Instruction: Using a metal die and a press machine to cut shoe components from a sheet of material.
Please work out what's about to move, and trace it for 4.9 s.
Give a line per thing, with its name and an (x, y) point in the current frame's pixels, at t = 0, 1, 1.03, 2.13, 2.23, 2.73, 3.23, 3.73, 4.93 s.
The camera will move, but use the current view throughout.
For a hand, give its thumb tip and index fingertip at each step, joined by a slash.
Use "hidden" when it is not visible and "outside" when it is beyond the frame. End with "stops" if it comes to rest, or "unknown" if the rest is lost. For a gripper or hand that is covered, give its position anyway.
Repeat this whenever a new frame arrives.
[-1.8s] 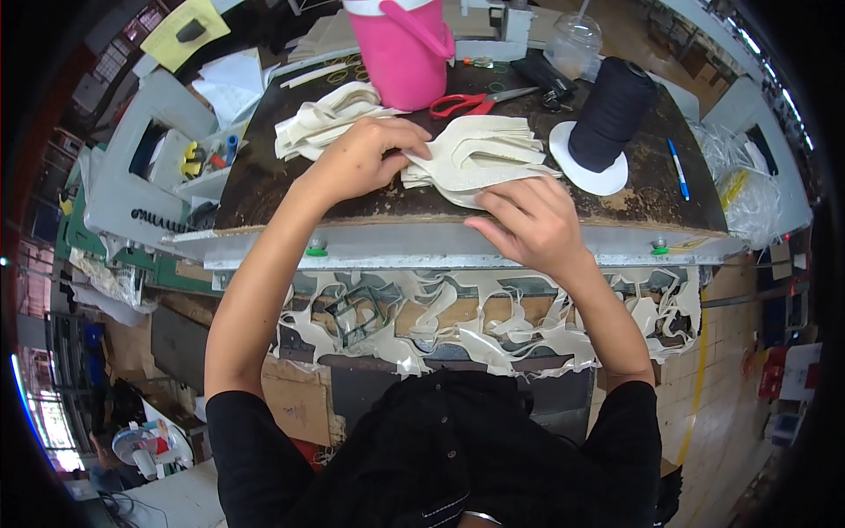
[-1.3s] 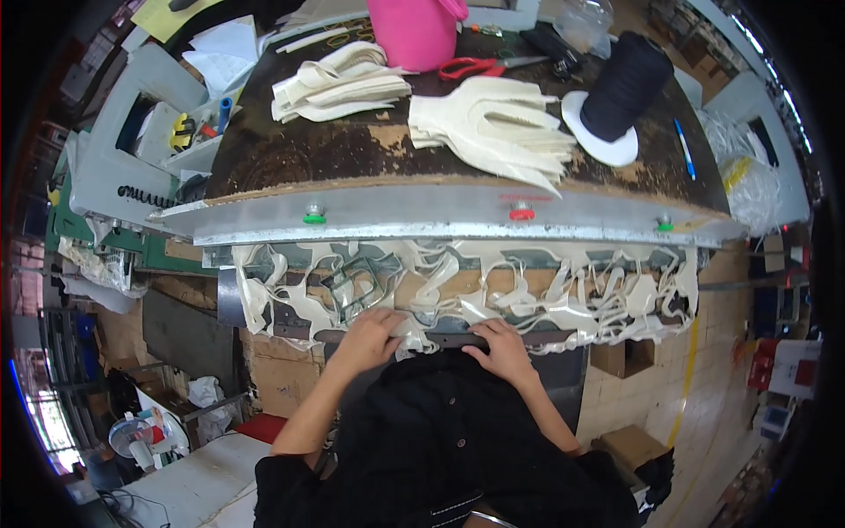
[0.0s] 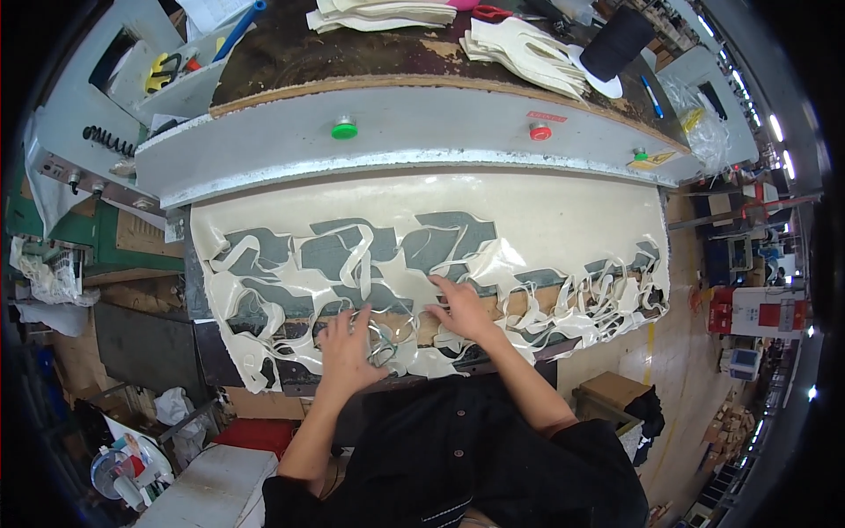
green metal cutting die: (383, 339) (366, 344) (369, 343) (567, 239) (558, 244) (548, 245) (529, 249) (530, 238) (524, 239)
left hand: (384, 367)/(367, 306) (381, 374)/(344, 316) (384, 373)/(347, 316) (538, 224)/(547, 201) (528, 219)/(543, 201) (520, 268)/(517, 247) (502, 275)/(490, 256) stops
right hand: (426, 310)/(432, 286) (484, 251)/(479, 228) (495, 245)/(496, 218) (552, 270)/(572, 236) (545, 276)/(564, 243) (556, 266)/(563, 250) (545, 271)/(551, 266) stops

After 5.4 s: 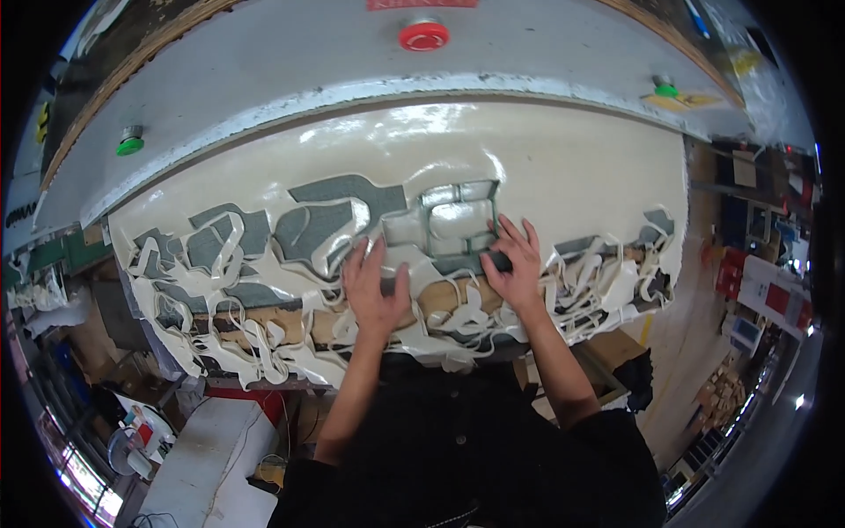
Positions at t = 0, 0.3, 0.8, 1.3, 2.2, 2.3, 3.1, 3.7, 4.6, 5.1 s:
green metal cutting die: (446, 224) (452, 227) (453, 168) hidden hidden hidden (468, 213) (541, 242) (509, 210) (501, 207)
glossy cream material sheet: (412, 235) (412, 235) (416, 190) (414, 179) (416, 148) (413, 155) (414, 205) stops
sliding press cutting board: (422, 301) (422, 301) (428, 251) (427, 219) (429, 183) (425, 183) (426, 279) stops
left hand: (402, 267)/(380, 240) (407, 270)/(384, 243) (165, 214)/(147, 212) (101, 230)/(98, 228) (401, 312)/(386, 291) (404, 324)/(387, 303) (501, 256)/(497, 232) (527, 221)/(514, 220) (478, 246)/(461, 211) (454, 242)/(444, 224)
right hand: (486, 254)/(494, 250) (487, 255)/(495, 248) (467, 339)/(469, 315) (464, 323)/(469, 301) (454, 299)/(476, 269) (456, 312)/(477, 281) (521, 226)/(523, 223) (523, 280)/(567, 272) (533, 222)/(538, 183) (529, 212)/(545, 178)

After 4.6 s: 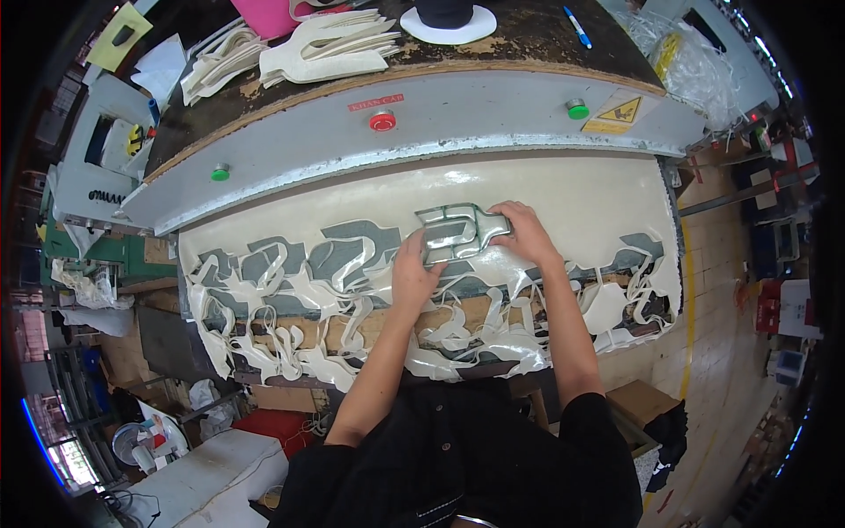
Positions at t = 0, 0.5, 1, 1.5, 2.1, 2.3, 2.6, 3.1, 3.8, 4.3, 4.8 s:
green metal cutting die: (461, 231) (456, 230) (455, 234) (453, 236) (454, 232) (451, 231) (446, 183) (446, 183) (446, 183) (446, 183) (466, 201)
glossy cream material sheet: (436, 261) (436, 261) (436, 261) (436, 261) (436, 261) (436, 261) (429, 240) (433, 222) (433, 212) (434, 221) (434, 267)
sliding press cutting board: (436, 317) (436, 317) (436, 317) (436, 317) (436, 317) (436, 317) (429, 277) (433, 229) (434, 218) (430, 246) (433, 324)
left hand: (445, 263)/(430, 237) (430, 265)/(420, 249) (428, 269)/(424, 256) (427, 269)/(416, 249) (427, 268)/(423, 255) (425, 268)/(420, 256) (419, 314)/(412, 302) (396, 310)/(384, 292) (390, 300)/(375, 284) (397, 316)/(377, 305) (501, 225)/(496, 204)
right hand: (492, 245)/(490, 212) (491, 239)/(498, 209) (495, 240)/(501, 212) (495, 242)/(501, 213) (497, 240)/(501, 211) (495, 240)/(499, 211) (512, 209)/(521, 182) (558, 152)/(559, 156) (472, 290)/(483, 268) (484, 297)/(493, 282) (520, 215)/(519, 210)

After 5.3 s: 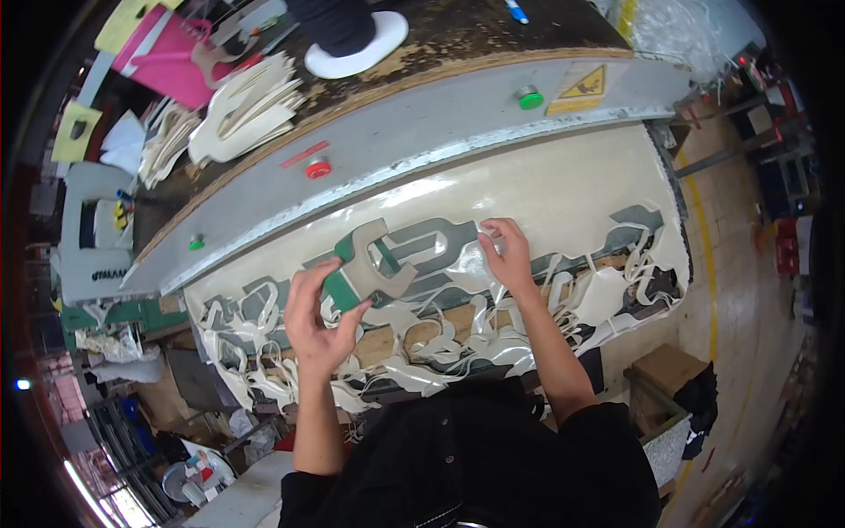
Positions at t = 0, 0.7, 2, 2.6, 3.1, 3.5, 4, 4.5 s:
green metal cutting die: (366, 268) (306, 384) (381, 269) (522, 253) (517, 242) (512, 247) (502, 237) (500, 226)
left hand: (368, 300)/(338, 263) (287, 366)/(292, 358) (399, 291)/(379, 264) (493, 282)/(468, 264) (500, 289)/(472, 267) (498, 291)/(472, 270) (498, 283)/(463, 261) (475, 283)/(453, 268)
right hand: (479, 240)/(483, 226) (357, 383)/(361, 353) (444, 277)/(448, 248) (543, 263)/(549, 242) (548, 252)/(547, 235) (546, 260)/(548, 240) (546, 261)/(542, 241) (486, 274)/(480, 256)

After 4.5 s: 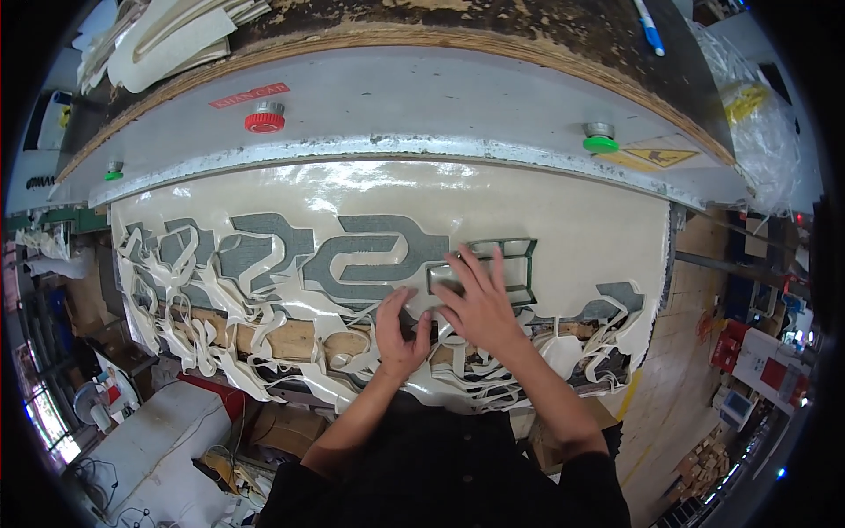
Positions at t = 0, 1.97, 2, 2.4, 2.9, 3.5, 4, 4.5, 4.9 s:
green metal cutting die: (488, 275) (519, 281) (513, 279) (503, 275) (499, 286) (499, 289) (493, 277) stops
left hand: (426, 313)/(407, 290) (246, 250)/(244, 255) (245, 253)/(241, 255) (421, 314)/(409, 288) (458, 319)/(432, 281) (457, 325)/(436, 294) (445, 313)/(427, 286) stops
right hand: (443, 309)/(444, 287) (491, 296)/(495, 292) (480, 296)/(483, 292) (525, 305)/(544, 282) (521, 310)/(530, 291) (522, 316)/(532, 298) (517, 307)/(526, 286) (514, 311)/(527, 292) (514, 314)/(527, 294)

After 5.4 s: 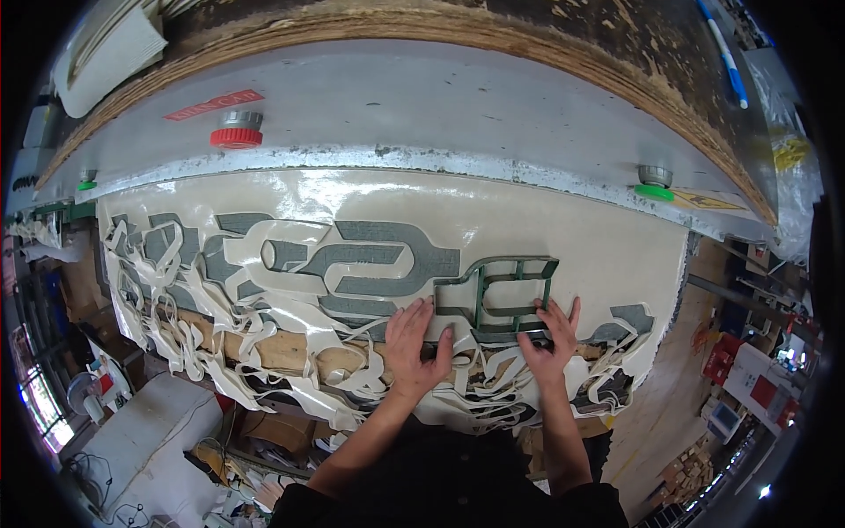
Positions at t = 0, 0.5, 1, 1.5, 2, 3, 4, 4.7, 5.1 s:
green metal cutting die: (499, 298) (505, 299) (524, 268) (524, 268) (524, 268) (524, 268) (479, 404) (542, 426) (502, 388)
glossy cream material sheet: (380, 288) (380, 288) (404, 285) (410, 255) (434, 278) stops
sliding press cutting board: (363, 359) (363, 359) (392, 319) (395, 237) (392, 320) stops
cream forked cutout piece: hidden hidden hidden hidden hidden hidden (562, 444) (582, 408) (597, 398)
left hand: (445, 332)/(431, 304) (446, 330)/(431, 306) (451, 400)/(447, 380) (449, 379)/(442, 360) (457, 370)/(446, 349) (524, 339)/(509, 323) (490, 470)/(479, 435) (559, 484)/(546, 454) (489, 426)/(504, 406)
right hand: (522, 331)/(536, 313) (520, 329)/(535, 310) (550, 325)/(584, 298) (614, 231)/(615, 233) (509, 383)/(538, 349) (571, 319)/(577, 309) (547, 396)/(555, 364) (527, 451)/(563, 410) (589, 432)/(592, 426)

